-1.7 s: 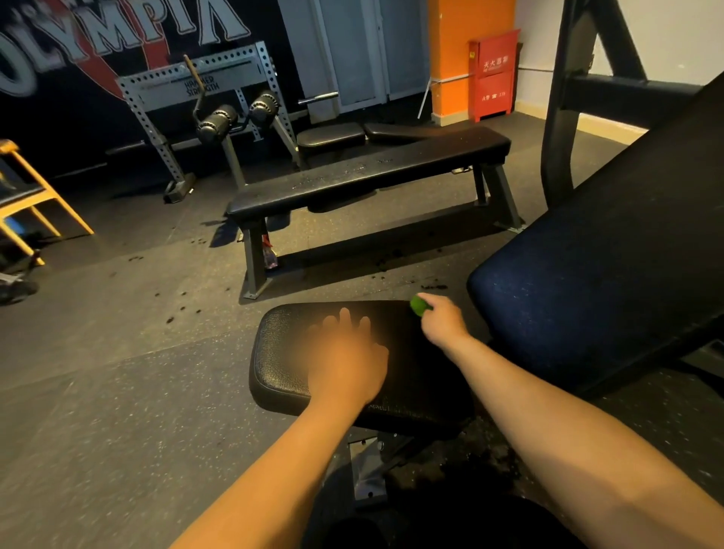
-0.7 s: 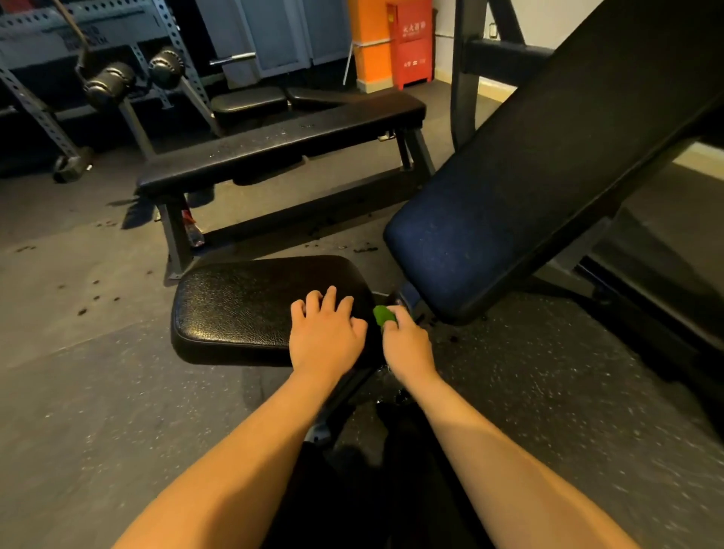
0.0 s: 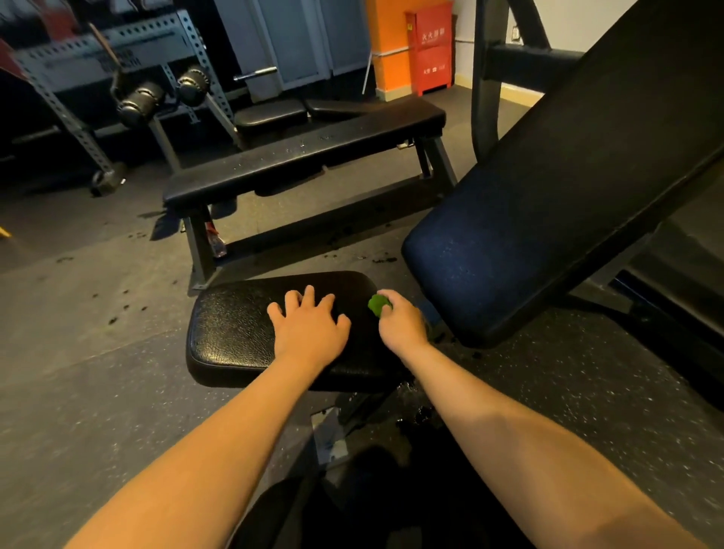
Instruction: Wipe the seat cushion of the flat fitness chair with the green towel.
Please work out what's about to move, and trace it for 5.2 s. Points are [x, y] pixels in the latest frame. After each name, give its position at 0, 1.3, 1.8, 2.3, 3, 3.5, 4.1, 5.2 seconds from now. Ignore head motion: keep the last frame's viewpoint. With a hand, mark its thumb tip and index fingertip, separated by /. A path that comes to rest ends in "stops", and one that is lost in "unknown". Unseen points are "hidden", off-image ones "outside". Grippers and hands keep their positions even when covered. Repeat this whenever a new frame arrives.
green towel: [378, 303] [184, 265] [188, 294] [260, 280] [343, 279] [335, 273] [218, 290] [100, 375]
left hand: [343, 312]/[329, 292] [162, 328]/[177, 309] [176, 323]/[181, 313] [214, 294]/[195, 301] [284, 269]/[281, 272] [281, 267]/[279, 268] [203, 299]/[199, 335] [117, 381]/[124, 373]
right hand: [388, 303]/[381, 288] [199, 269]/[176, 261] [188, 292]/[186, 298] [263, 271]/[262, 286] [351, 273]/[344, 284] [345, 267]/[330, 277] [227, 282]/[209, 294] [95, 348]/[83, 363]

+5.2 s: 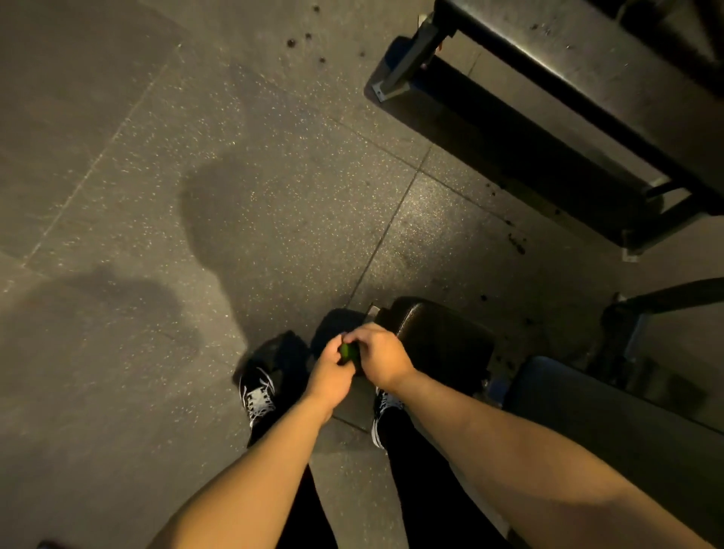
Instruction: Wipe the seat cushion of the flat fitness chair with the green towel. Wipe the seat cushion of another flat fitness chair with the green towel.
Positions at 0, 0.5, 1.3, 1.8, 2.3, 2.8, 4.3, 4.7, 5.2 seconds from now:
green towel: [348, 352] [149, 198] outside outside outside outside outside outside outside
left hand: [354, 363]/[350, 336] [126, 199]/[150, 179] outside outside outside outside outside outside outside
right hand: [359, 349]/[346, 341] [173, 179]/[164, 171] outside outside outside outside outside outside outside

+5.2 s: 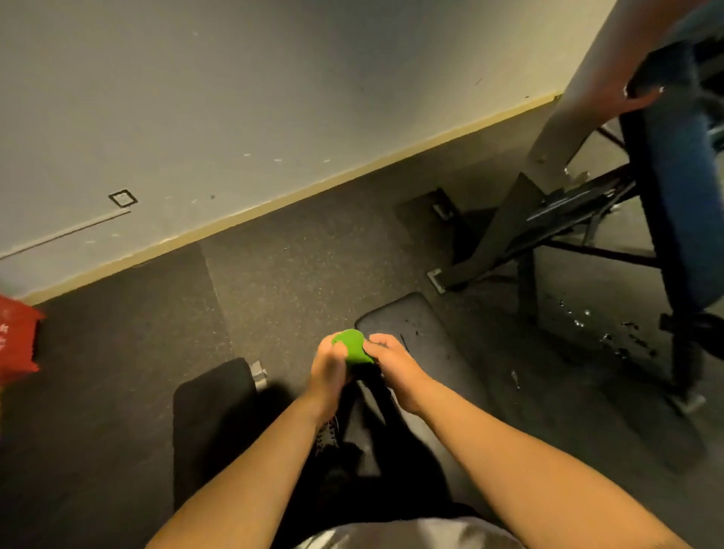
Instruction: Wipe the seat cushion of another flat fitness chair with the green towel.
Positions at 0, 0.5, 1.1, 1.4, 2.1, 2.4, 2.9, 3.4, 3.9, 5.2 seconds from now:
green towel: [353, 346] [370, 280] [373, 270] [379, 276] [411, 291] [398, 296] [409, 293] [385, 304] [389, 303] [359, 322]
left hand: [353, 355]/[362, 349] [358, 278]/[364, 275] [373, 272]/[382, 266] [375, 277]/[385, 273] [409, 293]/[414, 292] [395, 298]/[397, 299] [407, 294]/[412, 292] [383, 305]/[385, 305] [384, 304]/[390, 303] [358, 329]/[361, 323]
right hand: [361, 345]/[363, 340] [374, 286]/[375, 274] [378, 277]/[375, 272] [388, 288]/[387, 280] [414, 297]/[419, 293] [414, 302]/[423, 293] [411, 303]/[421, 297] [392, 315]/[400, 308] [391, 315]/[400, 307] [370, 342]/[377, 331]

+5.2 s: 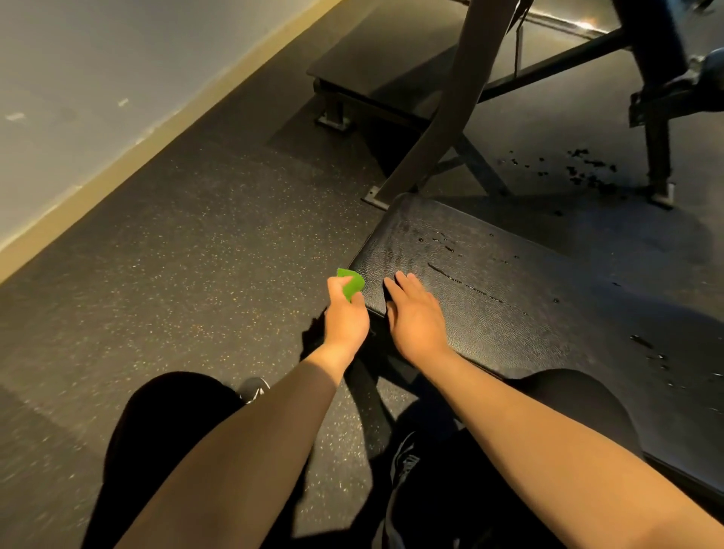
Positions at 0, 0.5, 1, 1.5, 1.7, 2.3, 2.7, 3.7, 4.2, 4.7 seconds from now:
green towel: [351, 282] [359, 299] [385, 307] [370, 302] [401, 322] [390, 331] [414, 301] [346, 281] [408, 261] [401, 229]
left hand: [356, 294]/[355, 280] [362, 303]/[361, 290] [397, 316]/[391, 306] [378, 309]/[375, 298] [405, 329]/[404, 317] [397, 349]/[383, 318] [401, 321]/[397, 289] [346, 299]/[346, 276] [365, 301]/[348, 275] [386, 259]/[371, 235]
right hand: [392, 302]/[390, 278] [394, 308]/[390, 285] [420, 325]/[413, 301] [423, 330]/[414, 299] [425, 337]/[415, 305] [400, 333]/[409, 312] [425, 298]/[417, 284] [356, 286]/[349, 276] [419, 276]/[415, 256] [414, 242]/[405, 218]

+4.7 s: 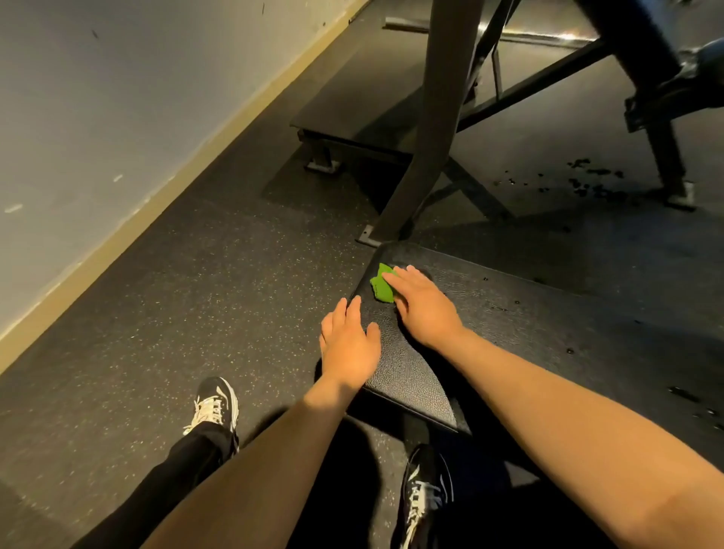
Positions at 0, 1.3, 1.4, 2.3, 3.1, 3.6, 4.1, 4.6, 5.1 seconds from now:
green towel: [384, 284] [440, 250] [440, 252] [399, 276] [412, 285] [433, 277] [460, 262] [404, 279] [392, 286]
left hand: [370, 321]/[352, 295] [378, 322]/[374, 297] [378, 322]/[376, 296] [387, 323]/[385, 295] [389, 321]/[385, 294] [390, 322]/[385, 295] [391, 321]/[386, 294] [390, 323]/[377, 294] [387, 327]/[376, 295]
right hand: [399, 297]/[386, 272] [452, 266]/[445, 252] [450, 268]/[445, 251] [415, 300]/[402, 272] [432, 304]/[420, 274] [443, 307]/[437, 281] [469, 283]/[471, 261] [423, 298]/[411, 270] [409, 308]/[396, 274]

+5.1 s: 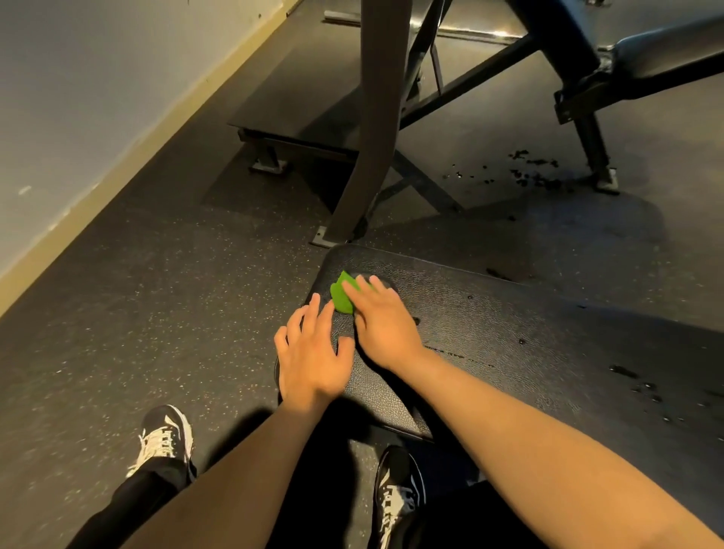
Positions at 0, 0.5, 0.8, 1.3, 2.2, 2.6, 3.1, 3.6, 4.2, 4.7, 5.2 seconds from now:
green towel: [344, 293] [414, 279] [349, 331] [408, 302] [289, 332] [309, 303] [311, 364] [371, 340] [390, 315] [310, 365] [383, 353]
left hand: [342, 338]/[329, 303] [345, 348]/[335, 319] [338, 367]/[329, 329] [343, 376]/[324, 341] [309, 394]/[276, 360] [308, 394]/[277, 359] [310, 407]/[286, 366] [312, 421]/[292, 370] [303, 423]/[294, 372] [301, 425]/[292, 376] [305, 431]/[294, 376]
right hand: [364, 314]/[348, 280] [422, 305]/[422, 271] [367, 363]/[355, 317] [418, 333]/[420, 292] [314, 348]/[293, 314] [333, 324]/[315, 291] [338, 385]/[316, 344] [381, 374]/[379, 335] [399, 342]/[403, 303] [335, 384]/[315, 345] [391, 387]/[395, 345]

